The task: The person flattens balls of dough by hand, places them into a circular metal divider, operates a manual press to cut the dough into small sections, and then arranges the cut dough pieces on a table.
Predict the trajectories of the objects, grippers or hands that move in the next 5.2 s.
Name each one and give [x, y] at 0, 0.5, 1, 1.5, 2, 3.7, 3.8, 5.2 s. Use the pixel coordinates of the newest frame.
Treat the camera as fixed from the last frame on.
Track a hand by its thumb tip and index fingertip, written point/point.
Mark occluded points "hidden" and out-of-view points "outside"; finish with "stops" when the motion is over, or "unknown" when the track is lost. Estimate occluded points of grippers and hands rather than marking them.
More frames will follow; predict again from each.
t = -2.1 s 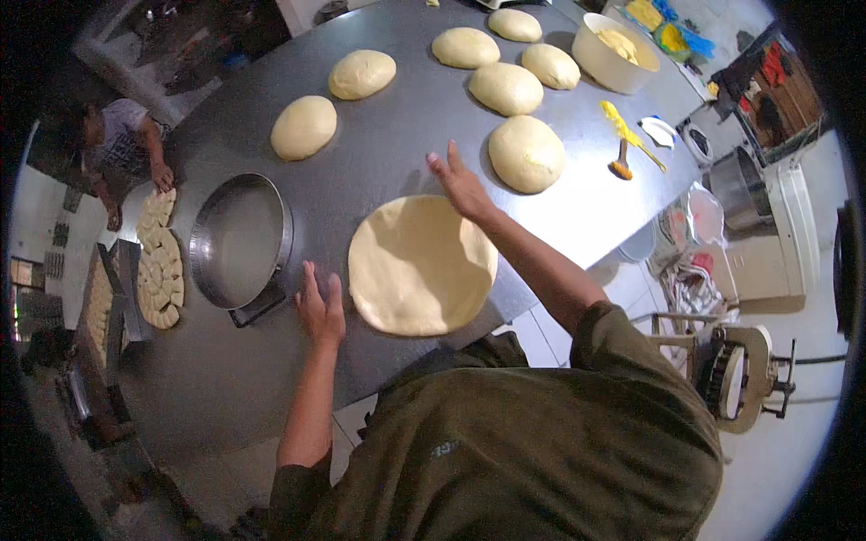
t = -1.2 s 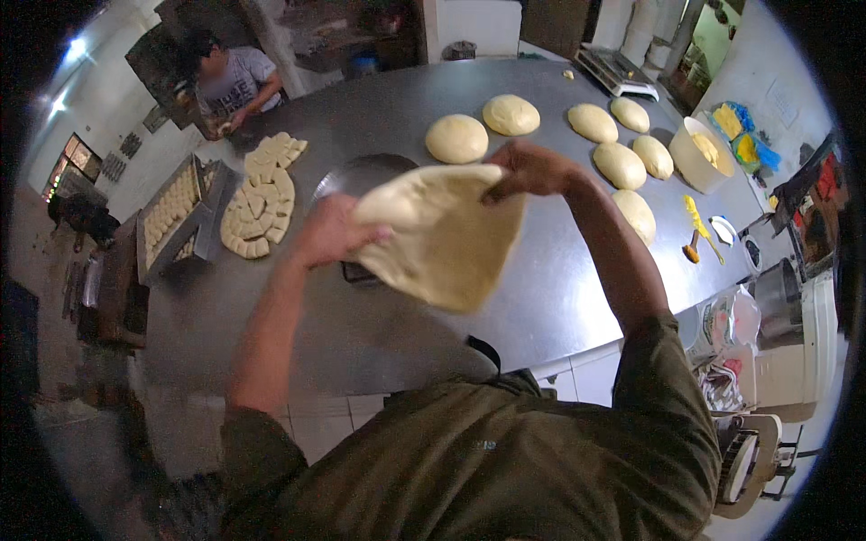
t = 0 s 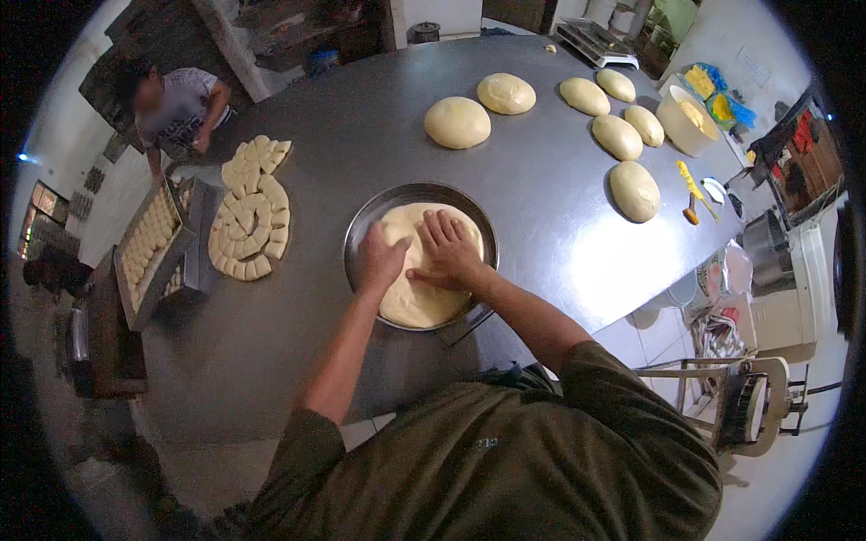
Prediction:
first dough round: [424, 264] [413, 267] [421, 269] [423, 272] [415, 272] [446, 277] [440, 279] [455, 268]
round metal divider pan: [421, 257] [420, 260] [421, 267] [422, 271] [413, 270] [448, 278] [442, 280] [453, 268]
left hand: [403, 241]/[375, 223] [456, 308]/[432, 261] [488, 334]/[461, 281] [488, 335]/[467, 286] [416, 306]/[377, 256] [487, 314]/[457, 268] [467, 309]/[432, 262] [382, 282]/[372, 256]
right hand: [409, 274]/[424, 220] [391, 258]/[398, 227] [379, 302]/[361, 272] [370, 281]/[372, 260] [369, 211]/[377, 216] [395, 210]/[411, 218] [394, 211]/[411, 213] [395, 284]/[392, 248]

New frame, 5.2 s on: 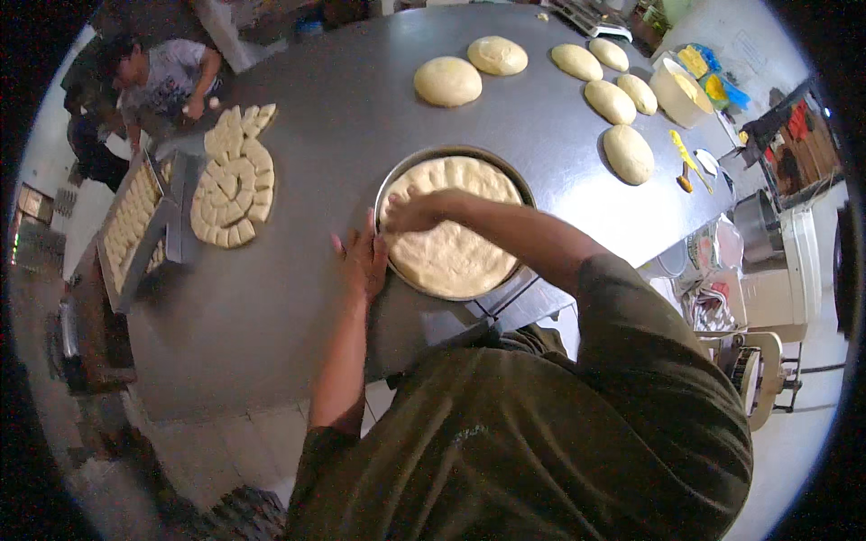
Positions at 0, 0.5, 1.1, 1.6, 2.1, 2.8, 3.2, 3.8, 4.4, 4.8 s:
first dough round: [453, 226] [447, 221] [485, 199] [618, 278] [681, 408] [741, 393] [754, 369] stops
round metal divider pan: [453, 223] [450, 220] [458, 219] [577, 279] [647, 397] [714, 389] [710, 368] [750, 368] stops
white and black press latch handle: hidden [798, 370] [798, 370] [798, 370] [798, 370] [798, 370] [798, 370] [788, 368] [781, 376] [782, 380]
left hand: [379, 238]/[368, 212] [377, 237]/[366, 217] [383, 262]/[349, 245] [365, 242]/[340, 223] [495, 226]/[488, 185] [564, 215]/[572, 173] [619, 238]/[622, 214] [780, 351]/[784, 339] [774, 356]/[777, 346] [787, 367]/[776, 348]
right hand: [392, 242]/[388, 205] [453, 146]/[455, 163] [513, 246]/[520, 248] [601, 332]/[598, 331] [622, 423]/[617, 424] [699, 414]/[686, 415] [705, 407]/[690, 383] [802, 375]/[803, 373] unknown

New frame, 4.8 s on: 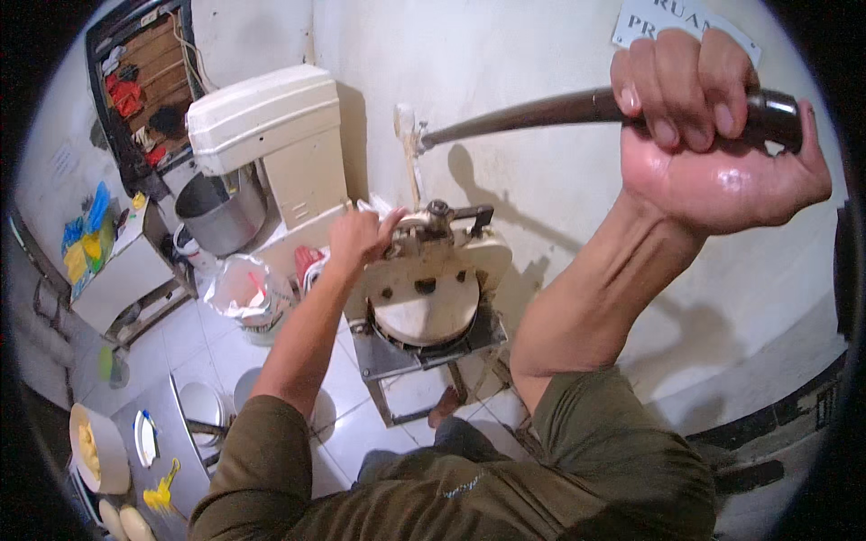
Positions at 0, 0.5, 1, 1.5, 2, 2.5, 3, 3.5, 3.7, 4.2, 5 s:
first dough round: [420, 349] [420, 349] [420, 349] [420, 349] [420, 349] [420, 349] [420, 362] [438, 381] [452, 408] [396, 527] outside
round metal divider pan: [424, 349] [424, 349] [424, 349] [424, 349] [424, 349] [424, 349] [417, 362] [437, 379] [452, 405] [394, 517] outside
long dark press lever: [568, 108] [512, 245] [493, 230] [417, 61] [397, 82] [410, 128] [410, 128] [410, 128] hidden hidden hidden
left hand: [402, 211]/[369, 237] [629, 330]/[593, 329] [624, 321]/[591, 318] [400, 180]/[389, 194] [399, 240]/[363, 232] [382, 249]/[365, 230] [366, 247]/[345, 225] outside outside outside outside
right hand: [810, 136]/[740, 132] [691, 508]/[666, 480] [722, 432]/[685, 421] outside [391, 60]/[412, 53] [443, 348]/[439, 342] [427, 383]/[426, 379] [484, 414]/[483, 403] [504, 441]/[501, 428] [488, 485]/[468, 478] outside

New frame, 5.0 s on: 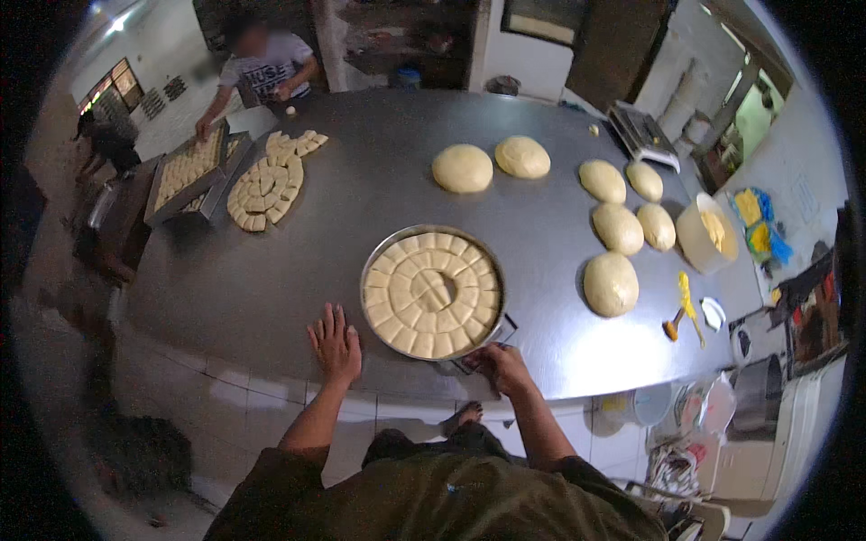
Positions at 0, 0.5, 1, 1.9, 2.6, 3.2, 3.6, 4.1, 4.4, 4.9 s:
first dough round: [432, 293] [428, 289] [419, 145] hidden [378, 114] stops
round metal divider pan: [432, 292] [433, 288] [413, 142] [380, 112] [414, 84] [363, 241] [346, 235] [335, 229] stops
left hand: [354, 329]/[337, 308] [305, 259]/[305, 255] [333, 220]/[327, 200] [334, 219]/[324, 199] [338, 223]/[327, 200] [320, 221]/[323, 206] [326, 203]/[317, 188] [440, 289]/[448, 255] stops
right hand: [484, 352]/[478, 352] [504, 288]/[488, 301] [433, 100]/[438, 101] [365, 142]/[370, 137] [421, 91]/[429, 106] [403, 254]/[385, 273] [517, 315]/[524, 316] [614, 269]/[636, 274] [625, 250]/[652, 261] [618, 255]/[634, 270]

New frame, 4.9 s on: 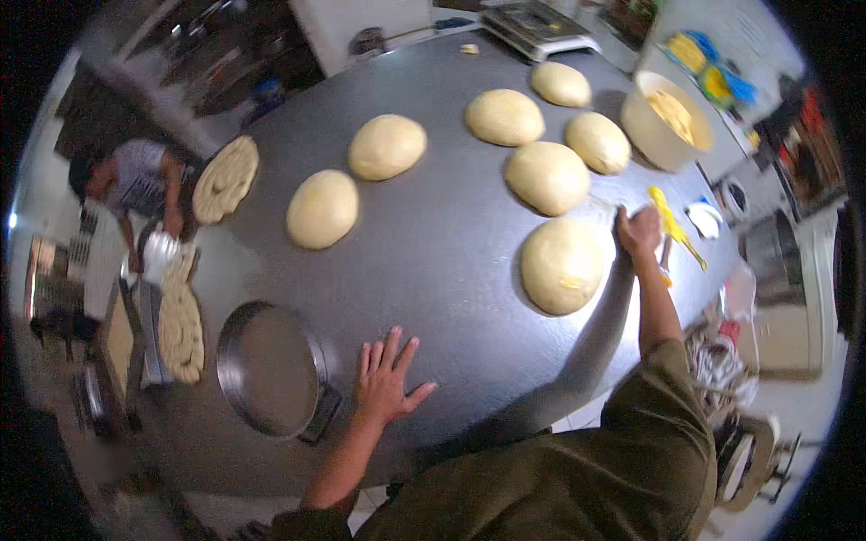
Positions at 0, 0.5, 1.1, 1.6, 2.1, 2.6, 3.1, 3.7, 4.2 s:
second dough round: [322, 208] [322, 208] [322, 208] [341, 284] [431, 351] [409, 350] [411, 370] [412, 355] [405, 341]
left hand: [430, 386]/[411, 341] [428, 384]/[408, 339] [430, 384]/[414, 340] [418, 377]/[396, 336] [358, 332]/[353, 311] [401, 335]/[376, 301] [438, 421]/[430, 356] [466, 378]/[469, 305] [407, 360]/[385, 300]
right hand: [619, 206]/[641, 215] [380, 163]/[397, 144] [294, 150]/[324, 165] [346, 243]/[333, 256] [543, 319]/[530, 325] [440, 314]/[447, 311] [381, 399]/[376, 358] [397, 376]/[389, 325] [357, 375]/[355, 322]

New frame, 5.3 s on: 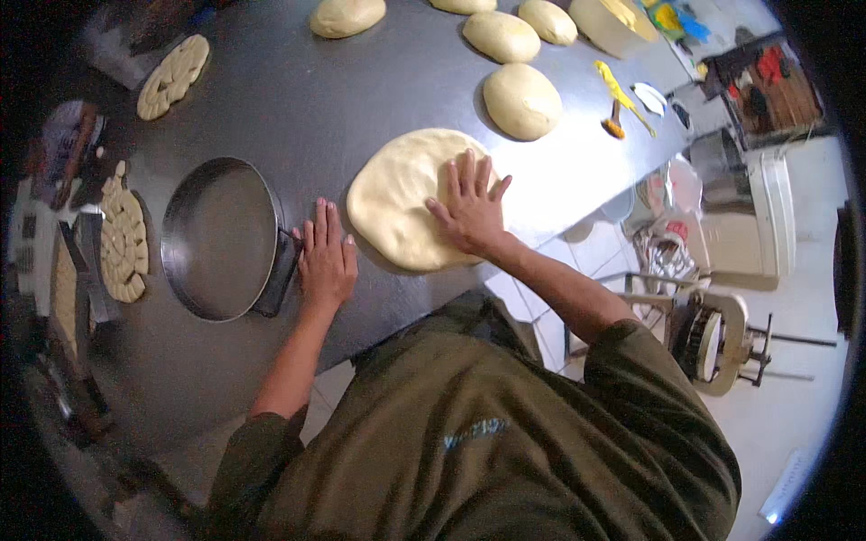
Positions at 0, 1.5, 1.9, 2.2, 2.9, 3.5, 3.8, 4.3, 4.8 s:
round metal divider pan: [221, 239] [221, 239] [221, 239] [221, 239] [221, 239] [221, 239] [221, 239] [221, 239] [205, 261]
second dough round: [422, 199] [420, 196] [416, 204] [425, 206] [421, 207] [423, 225] [224, 191] [214, 249] [236, 251]
left hand: [345, 242]/[328, 208] [441, 210]/[408, 154] [482, 320]/[479, 249] [473, 319]/[485, 261] [361, 176]/[329, 162] [383, 225]/[355, 199] [182, 240]/[158, 212] [207, 268]/[196, 252] [211, 248]/[189, 251]
right hand: [417, 212]/[441, 165] [418, 145]/[433, 103] [357, 291]/[354, 231] [360, 204]/[365, 159] [501, 130]/[475, 132] [440, 213]/[428, 192] [252, 134]/[237, 109] [234, 252]/[239, 225] [213, 249]/[212, 197]

